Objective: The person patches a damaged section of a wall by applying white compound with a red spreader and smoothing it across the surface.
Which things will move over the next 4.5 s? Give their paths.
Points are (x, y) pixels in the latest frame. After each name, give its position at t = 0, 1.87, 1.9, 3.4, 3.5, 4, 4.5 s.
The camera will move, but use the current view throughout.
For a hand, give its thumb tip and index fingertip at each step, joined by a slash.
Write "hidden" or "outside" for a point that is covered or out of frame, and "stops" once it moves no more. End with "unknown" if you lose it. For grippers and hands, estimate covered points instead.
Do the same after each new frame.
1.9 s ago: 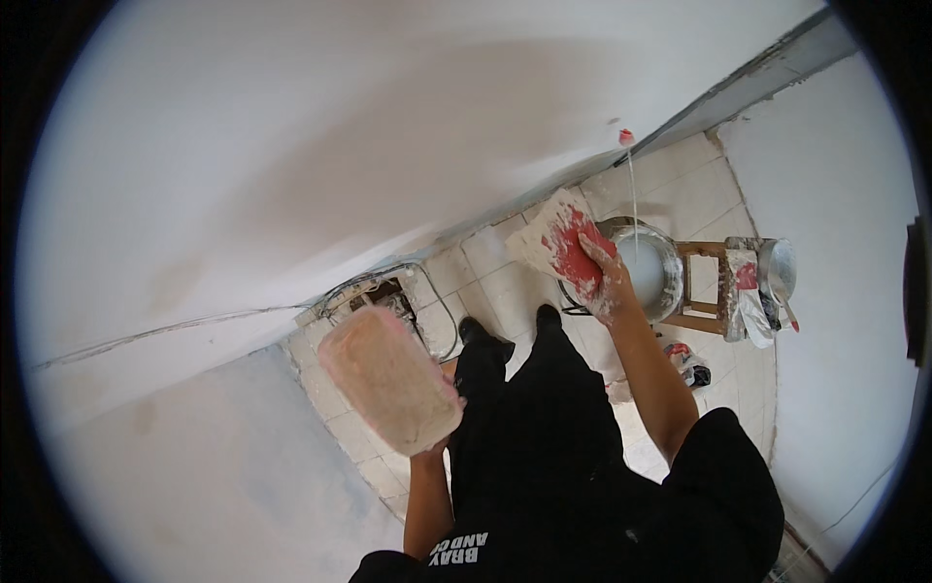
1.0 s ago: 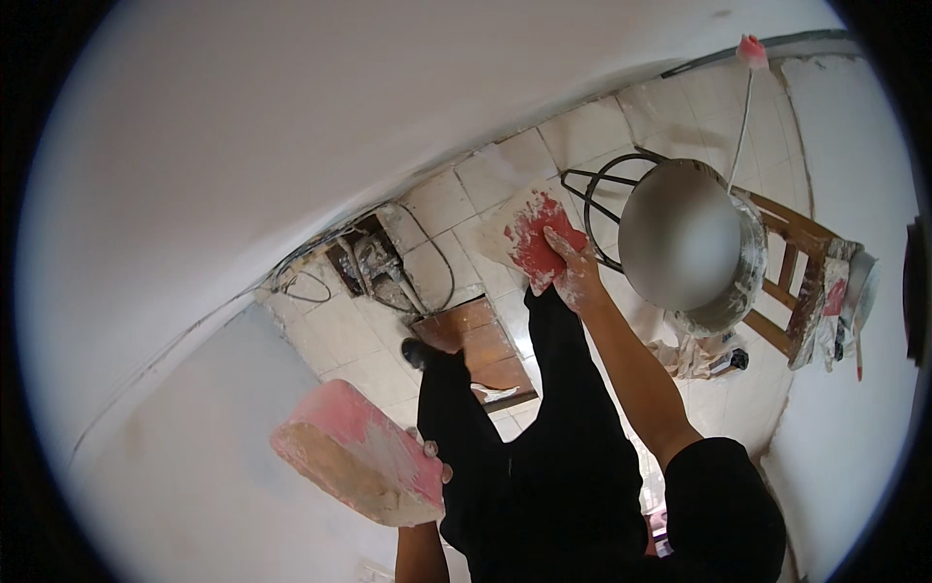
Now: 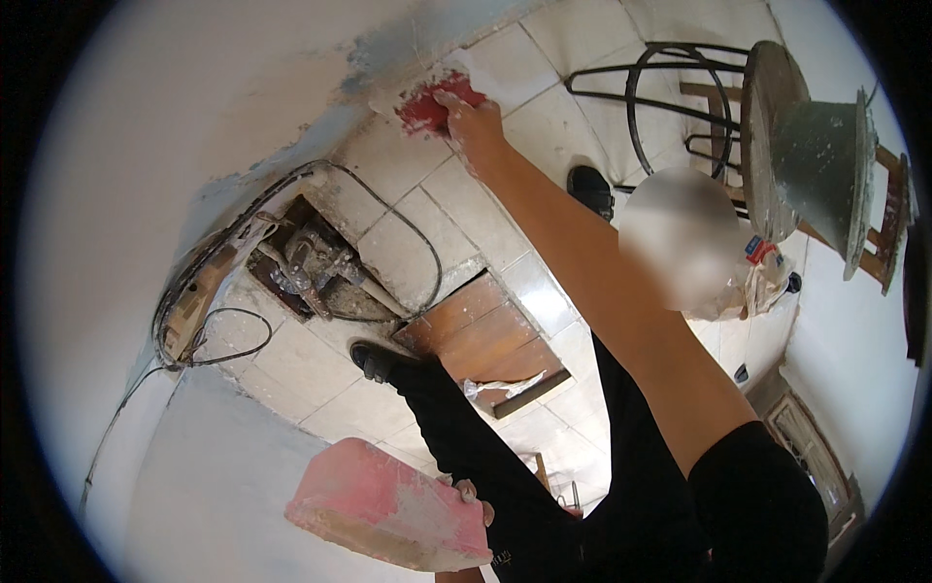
red spreader: (430, 99) (432, 133) (430, 130) (394, 104) (361, 103) (402, 119) (379, 186)
pink tub of compound: (387, 507) (384, 507) (385, 508) (386, 503) (382, 510) (373, 512) (373, 485)
left hand: (395, 514)/(419, 482) (398, 509)/(429, 483) (397, 510)/(428, 484) (396, 511)/(433, 483) (391, 512)/(426, 484) (383, 508)/(419, 478) (377, 488)/(409, 449)
right hand: (440, 92)/(440, 96) (441, 123)/(440, 131) (435, 126)/(437, 135) (379, 124)/(385, 124) (348, 121)/(361, 117) (387, 140)/(395, 139) (381, 209)/(381, 200)

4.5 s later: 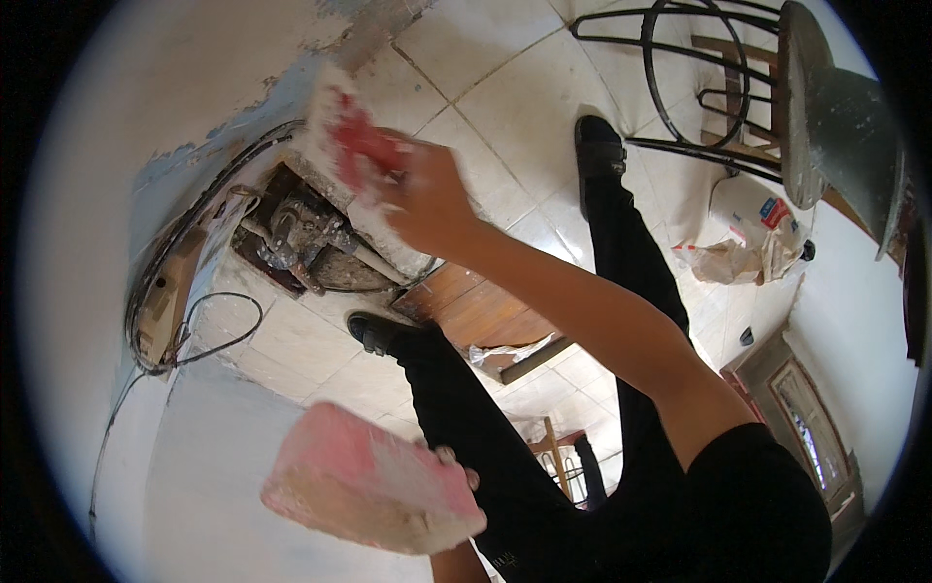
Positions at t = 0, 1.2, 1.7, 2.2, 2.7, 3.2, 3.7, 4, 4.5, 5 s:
red spreader: (349, 138) (461, 379) (452, 304) (413, 68) (323, 59) (388, 66) (358, 48) (315, 60) (360, 107) (303, 68)
pink tub of compound: (373, 481) (357, 280) (358, 321) hidden hidden hidden hidden (380, 418) stops
left hand: (377, 483)/(408, 439) (337, 386)/(339, 307) (359, 390)/(346, 325) unknown
right hand: (353, 165)/(354, 156) (457, 373)/(454, 346) (480, 238)/(459, 221) (414, 65)/(415, 64) (330, 53)/(331, 57) (388, 72)/(387, 78) (351, 51)/(351, 55) (288, 84)/(294, 86) (348, 133)/(346, 136) (281, 112)/(300, 92)

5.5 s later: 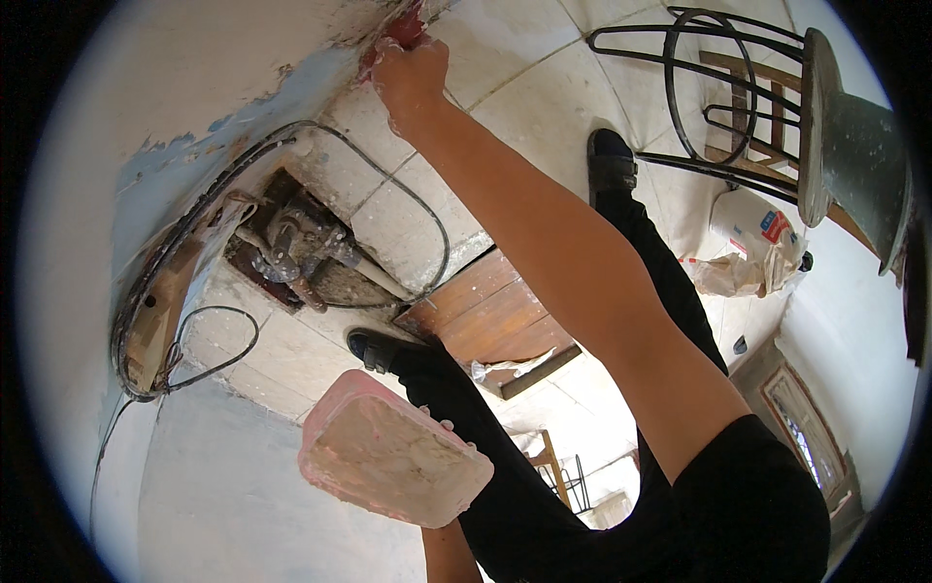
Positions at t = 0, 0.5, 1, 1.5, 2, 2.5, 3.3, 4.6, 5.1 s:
red spreader: (396, 34) (281, 91) (396, 108) (256, 63) (364, 335) (663, 444) (479, 393) (506, 111) (429, 38)
pink tub of compound: (393, 449) (400, 460) (401, 457) (393, 476) (379, 487) (383, 312) (386, 304) hidden (390, 419)
left hand: (375, 458)/(411, 412) (383, 464)/(419, 418) (379, 479)/(409, 416) (378, 493)/(409, 436) (359, 500)/(393, 444) (343, 402)/(360, 320) (337, 399)/(354, 314) unknown
right hand: (386, 44)/(379, 49) (285, 124)/(283, 111) (391, 125)/(381, 140) (242, 85)/(243, 102) (403, 385)/(404, 326) (706, 468)/(744, 379) (548, 422)/(536, 366) (512, 108)/(503, 93) (398, 56)/(415, 58)

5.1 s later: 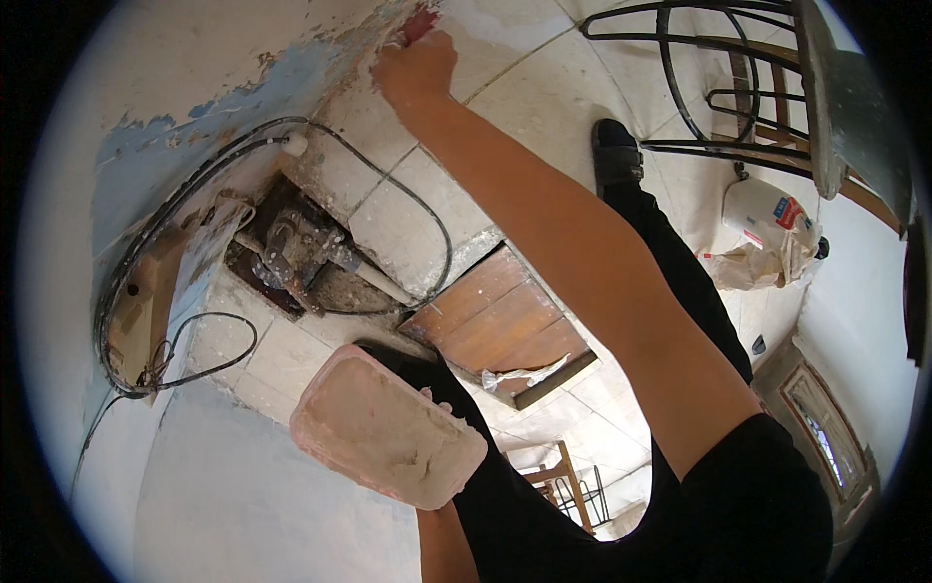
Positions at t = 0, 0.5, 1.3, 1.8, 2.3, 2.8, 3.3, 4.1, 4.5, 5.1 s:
red spreader: (414, 28) (330, 87) (397, 12) (349, 25) (245, 127) (367, 53) (321, 113) (353, 58) (310, 90) (577, 493)
pink tub of compound: (386, 427) (367, 442) (371, 438) (366, 453) (373, 452) (366, 463) (335, 470) (339, 476) (354, 481) (336, 357)
left hand: (373, 442)/(402, 394) (358, 457)/(384, 405) (355, 455)/(396, 398) (360, 468)/(385, 414) (364, 469)/(389, 416) (357, 478)/(381, 430) (333, 484)/(350, 433) (343, 488)/(358, 440) (351, 491)/(369, 437) (342, 420)/(355, 352)
right hand: (383, 47)/(401, 49) (316, 113)/(336, 105) (386, 12)/(383, 17) (335, 44)/(330, 57) (258, 150)/(268, 162) (340, 71)/(355, 67) (316, 132)/(322, 124) (346, 54)/(339, 59) (307, 105)/(308, 118) (651, 487)/(659, 428)

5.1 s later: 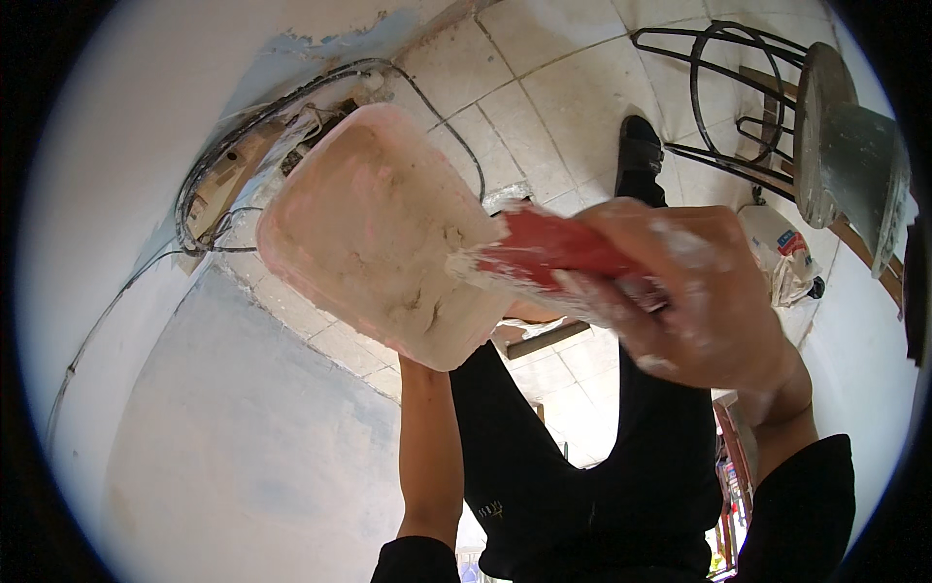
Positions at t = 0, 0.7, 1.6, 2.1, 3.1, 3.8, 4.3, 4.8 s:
red spreader: (542, 259) (451, 301) (495, 295) (548, 74) (403, 21) (462, 23) (426, 24) (423, 49)
pink tub of compound: (384, 238) (404, 231) (401, 246) (384, 289) (326, 328) (330, 330) (322, 352) (312, 373)
left hand: (377, 286)/(398, 239) (373, 281)/(396, 233) (386, 303)/(411, 254) (372, 311)/(399, 269) (322, 342)/(344, 303) (325, 342)/(348, 301) (312, 368)/(338, 318) (306, 382)/(331, 325)
right hand: (586, 286)/(578, 215) (502, 344)/(486, 311) (509, 280)/(505, 259) (555, 77)/(555, 65) (376, 57)/(388, 58) (451, 30)/(449, 28) (413, 36)/(412, 40) (407, 67)/(412, 75)

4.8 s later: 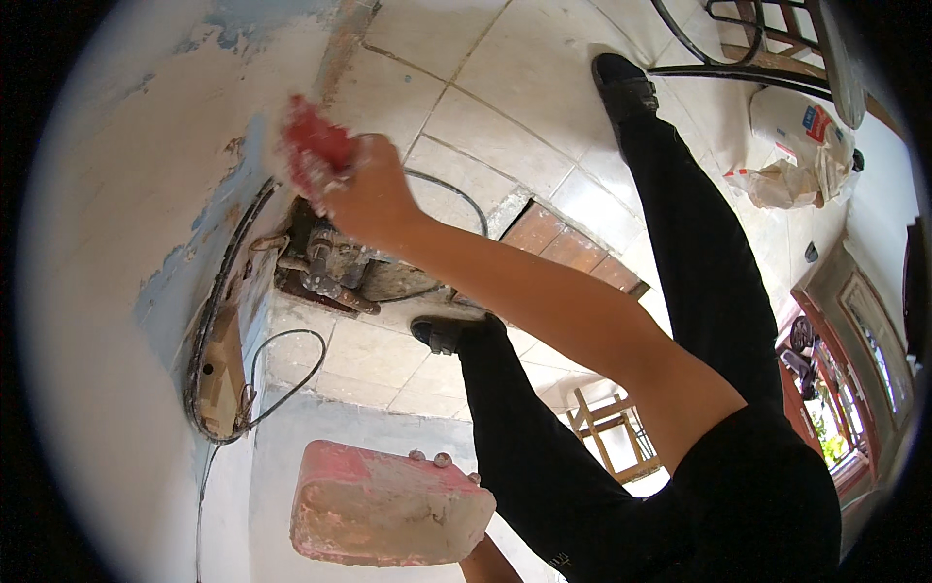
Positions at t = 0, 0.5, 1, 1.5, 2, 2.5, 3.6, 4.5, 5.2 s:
red spreader: (310, 146) (285, 107) (354, 63) (299, 109) (220, 241) (297, 207) (781, 434) outside outside
pink tub of compound: (390, 506) (393, 503) (399, 501) (400, 510) (409, 530) (419, 542) hidden hidden hidden
left hand: (388, 516)/(388, 456) (393, 527)/(389, 464) (401, 536)/(398, 464) (402, 529)/(399, 469) (414, 541)/(412, 489) (421, 554)/(421, 504) unknown
right hand: (306, 180)/(319, 181) (279, 148)/(288, 99) (349, 84)/(346, 83) (291, 132)/(289, 118) (233, 274)/(208, 240) (315, 240)/(319, 233) (791, 479)/(849, 326) outside/(590, 582) outside

